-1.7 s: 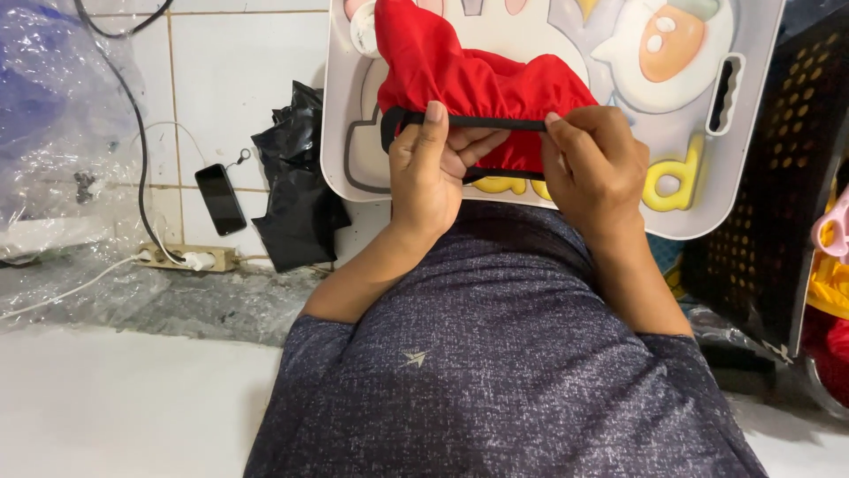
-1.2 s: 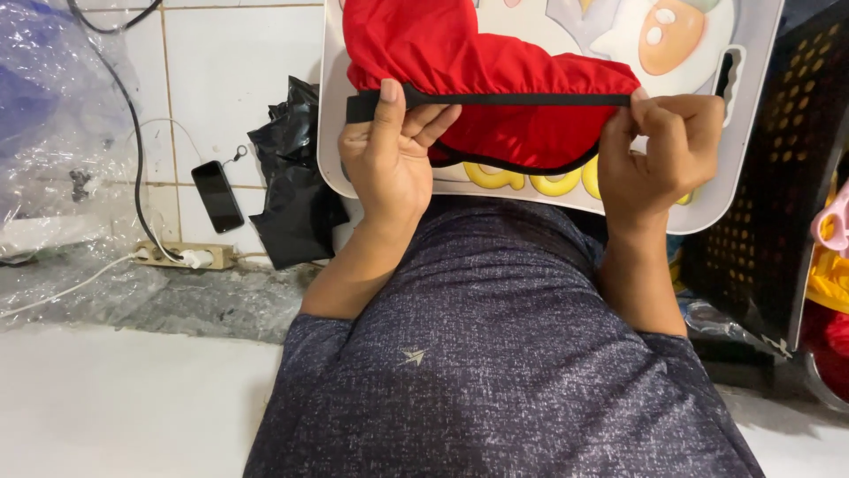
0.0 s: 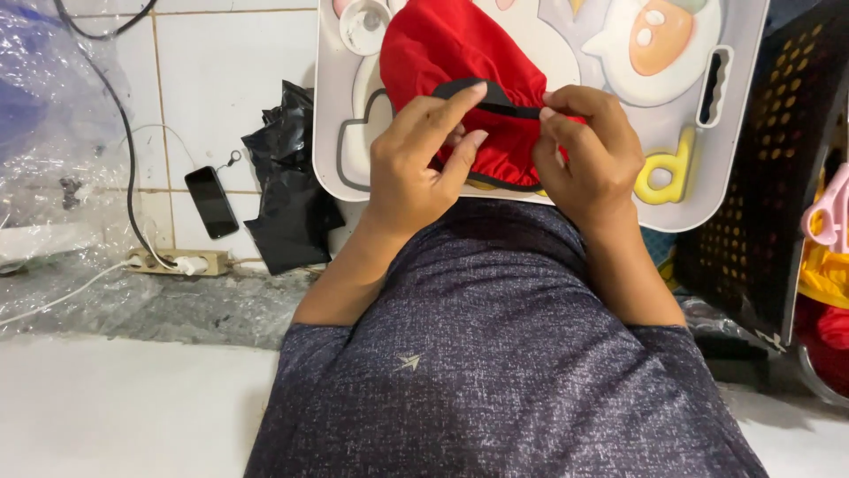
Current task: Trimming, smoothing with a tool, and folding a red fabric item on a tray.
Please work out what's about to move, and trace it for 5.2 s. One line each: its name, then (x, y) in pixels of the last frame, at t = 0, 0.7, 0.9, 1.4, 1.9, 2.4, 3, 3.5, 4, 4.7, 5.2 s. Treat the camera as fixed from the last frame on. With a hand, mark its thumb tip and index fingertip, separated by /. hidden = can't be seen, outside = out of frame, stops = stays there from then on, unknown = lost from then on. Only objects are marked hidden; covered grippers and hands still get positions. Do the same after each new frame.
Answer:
red fabric cover with black elastic trim: (464, 82) (505, 85) (507, 83) (504, 84) (501, 86) (520, 104) (504, 103) (499, 118) (507, 122) (492, 114) (486, 106)
pink-handled scissors: (833, 206) (833, 206) (833, 206) (833, 206) (833, 206) (833, 206) outside hidden hidden (553, 172) (544, 161)
left hand: (481, 132)/(484, 94) (526, 127)/(532, 103) (531, 130)/(534, 105) (535, 134)/(537, 110) (546, 134)/(536, 111) (526, 125)/(495, 107) (515, 113)/(490, 98) (507, 113)/(490, 94) (491, 108)/(490, 96) (468, 107)/(478, 99) (467, 109)/(482, 92)
right hand: (543, 123)/(549, 121) (561, 138)/(583, 141) (566, 137)/(581, 130) (563, 128)/(573, 111) (547, 137)/(556, 127) (723, 138)/(731, 120) outside unknown

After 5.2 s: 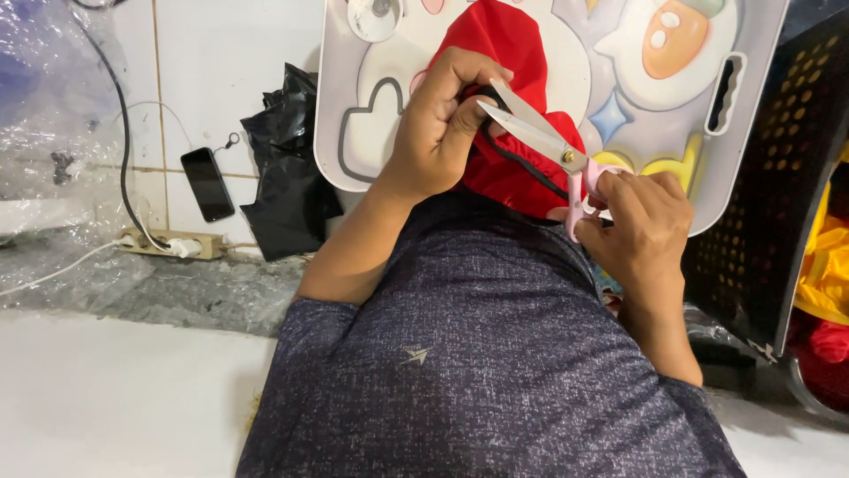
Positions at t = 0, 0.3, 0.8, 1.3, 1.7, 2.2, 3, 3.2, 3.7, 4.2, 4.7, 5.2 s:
red fabric cover with black elastic trim: (511, 100) (515, 100) (517, 110) (510, 101) (510, 110) (510, 126) (527, 130) (508, 122) (493, 106) (510, 99) (511, 98) (502, 91)
pink-handled scissors: (568, 158) (567, 154) (606, 153) (561, 148) (575, 144) (846, 257) (834, 257) stops
left hand: (492, 101)/(507, 85) (496, 103)/(508, 84) (497, 97)/(502, 90) (500, 104)/(503, 91) (501, 108)/(502, 91) (532, 128)/(504, 106) (554, 168)/(530, 115) (537, 169)/(520, 124) (557, 191)/(559, 159) (495, 109)/(491, 128) (472, 104)/(468, 127) (450, 98)/(445, 92)
right hand: (584, 202)/(598, 197) (587, 192)/(603, 201) (560, 203)/(609, 189) (560, 197)/(588, 182) (576, 188)/(604, 188) (842, 240)/(836, 255) (610, 157)/(639, 150) (560, 139)/(565, 131) (561, 122)/(577, 99) (573, 122)/(588, 140) (599, 120)/(607, 145) (602, 119)/(595, 117)

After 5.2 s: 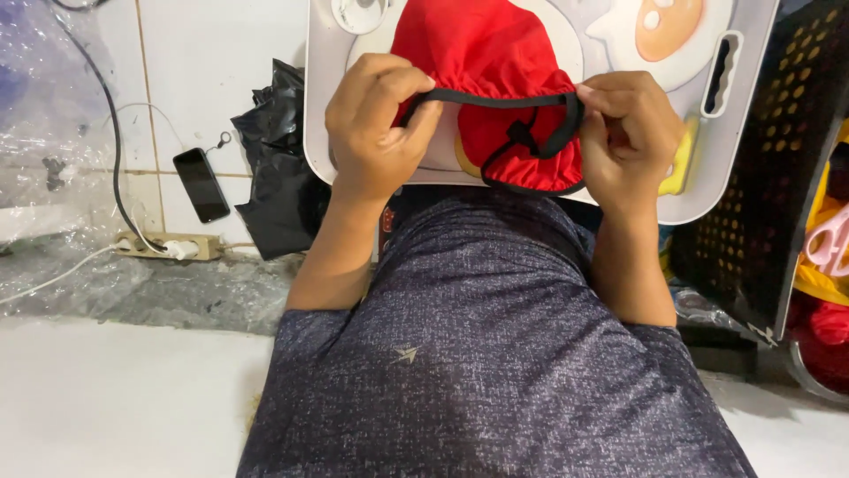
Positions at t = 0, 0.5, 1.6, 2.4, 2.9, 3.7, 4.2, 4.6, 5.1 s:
red fabric cover with black elastic trim: (488, 82) (486, 80) (507, 78) (502, 114) (489, 75) (505, 77) (507, 77) (503, 80) (485, 87)
left hand: (434, 92)/(428, 86) (469, 105)/(466, 117) (397, 83)/(389, 101) (345, 81)/(360, 97) (472, 125)/(479, 117) (369, 95)/(349, 130) (373, 91)/(347, 114) (371, 95)/(353, 107) (437, 112)/(417, 112)
right hand: (591, 108)/(584, 106) (552, 113)/(559, 117) (646, 96)/(655, 111) (672, 95)/(665, 111) (501, 120)/(522, 96) (661, 72)/(668, 96) (665, 67)/(672, 89) (655, 74)/(660, 84) (502, 129)/(538, 109)

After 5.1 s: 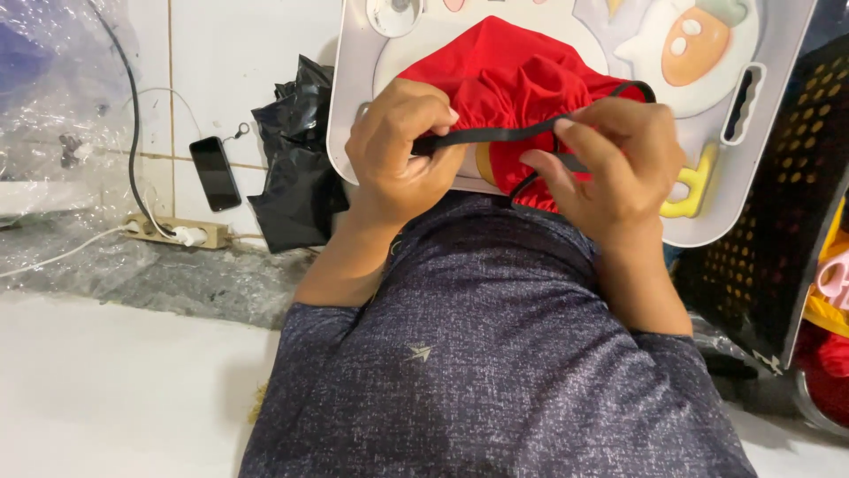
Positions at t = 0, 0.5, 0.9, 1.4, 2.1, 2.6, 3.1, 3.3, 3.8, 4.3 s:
red fabric cover with black elastic trim: (515, 96) (514, 95) (533, 105) (532, 111) (531, 116) (548, 120) (507, 96) (495, 94) (529, 101) (577, 97)
left hand: (465, 117)/(448, 115) (453, 112)/(445, 132) (486, 118)/(490, 110) (465, 119)/(493, 125) (474, 126)/(512, 121) (507, 95)/(504, 97) (352, 34)/outside (303, 28)/outside (343, 35)/(322, 23) outside
right hand: (526, 138)/(565, 120) (603, 117)/(611, 116) (595, 115)/(594, 91) (594, 94)/(583, 86) (584, 73)/(573, 66) (583, 73)/(607, 53) (582, 157)/(647, 128) (586, 178)/(648, 136) (702, 153)/(733, 116) (725, 137)/(775, 125)

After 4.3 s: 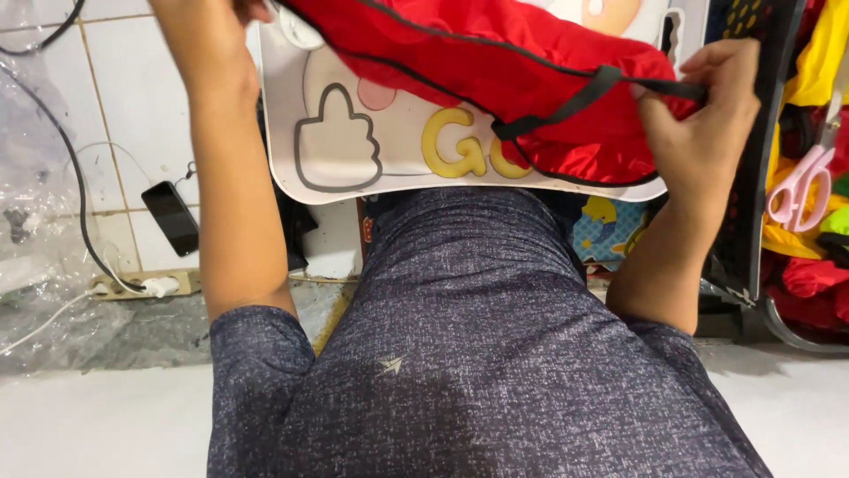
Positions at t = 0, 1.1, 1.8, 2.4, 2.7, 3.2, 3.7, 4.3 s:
red fabric cover with black elastic trim: (497, 73) (460, 92) (505, 95) (501, 42) (491, 70) (481, 95) (474, 101) (472, 110)
left hand: outside (397, 57)/(434, 28) (390, 93)/(417, 90) (366, 23)/(390, 19) (403, 92)/(399, 58) (383, 116)/(391, 103) (384, 127)/(385, 104) (402, 132)/(401, 118)
right hand: (651, 87)/(694, 68) (551, 118)/(517, 112) (614, 56)/(610, 9) (644, 4)/outside (607, 91)/(606, 45) (593, 123)/(604, 106) (558, 123)/(573, 122) (509, 149)/(522, 91)

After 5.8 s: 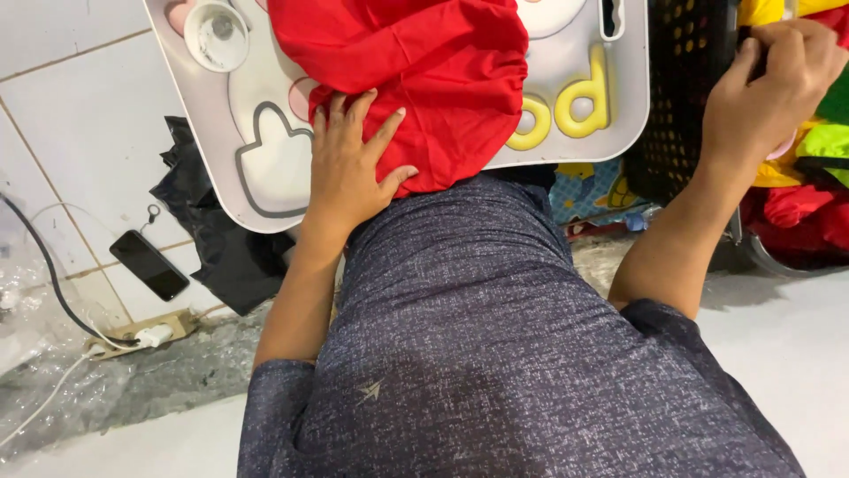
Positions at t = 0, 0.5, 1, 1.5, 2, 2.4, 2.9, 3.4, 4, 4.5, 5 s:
red fabric cover with black elastic trim: (418, 73) (418, 78) (424, 88) (417, 90) (407, 89) (422, 86) (412, 89) (421, 85) stops
green scouring pad: (836, 96) (794, 83) (756, 72) (450, 81) (451, 38) (477, 115) (480, 124) (486, 117) (493, 15) (503, 2) (402, 14)
left hand: (416, 163)/(401, 109) (413, 160)/(402, 119) (413, 167)/(408, 147) (411, 172)/(406, 136) (402, 181)/(398, 148) (388, 143)/(377, 95) (387, 143)/(373, 108) (382, 146)/(382, 119) (440, 160)/(475, 144) (432, 165)/(439, 141) (434, 177)/(439, 159)

